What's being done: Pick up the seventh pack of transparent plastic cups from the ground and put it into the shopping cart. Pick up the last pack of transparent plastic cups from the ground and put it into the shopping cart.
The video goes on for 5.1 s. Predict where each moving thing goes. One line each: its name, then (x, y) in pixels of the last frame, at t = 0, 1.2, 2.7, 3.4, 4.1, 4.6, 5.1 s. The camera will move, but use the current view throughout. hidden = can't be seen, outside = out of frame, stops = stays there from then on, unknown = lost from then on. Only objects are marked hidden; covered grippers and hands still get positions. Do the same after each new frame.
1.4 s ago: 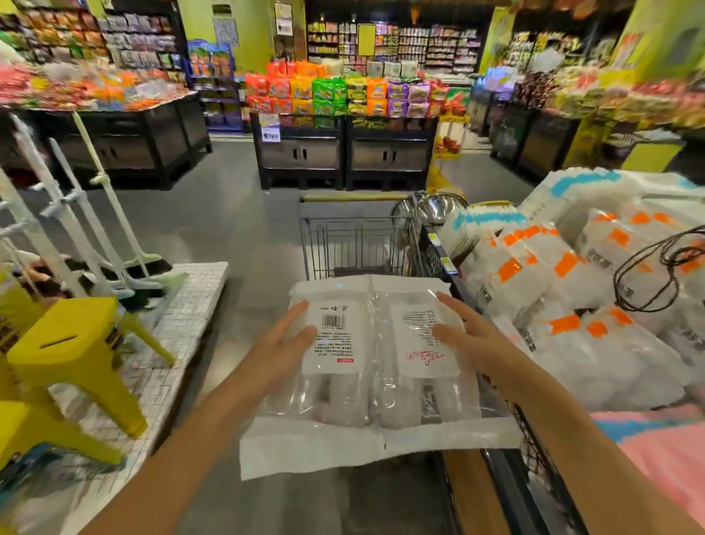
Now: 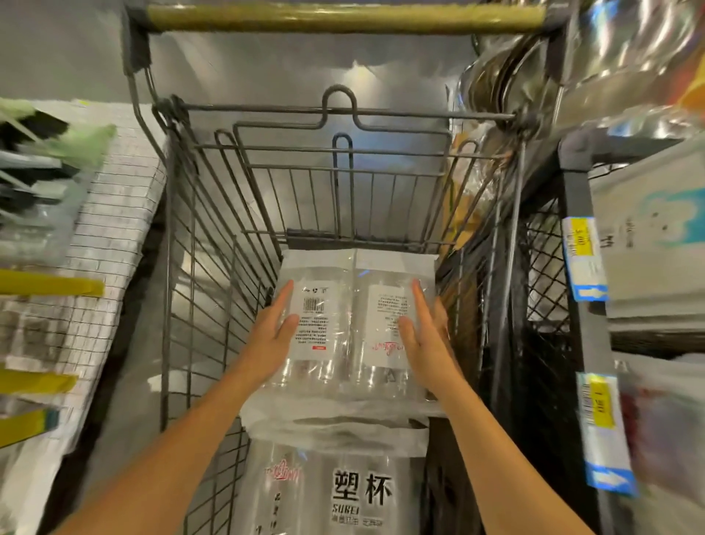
pack of transparent plastic cups: (349, 336) (334, 343) stops

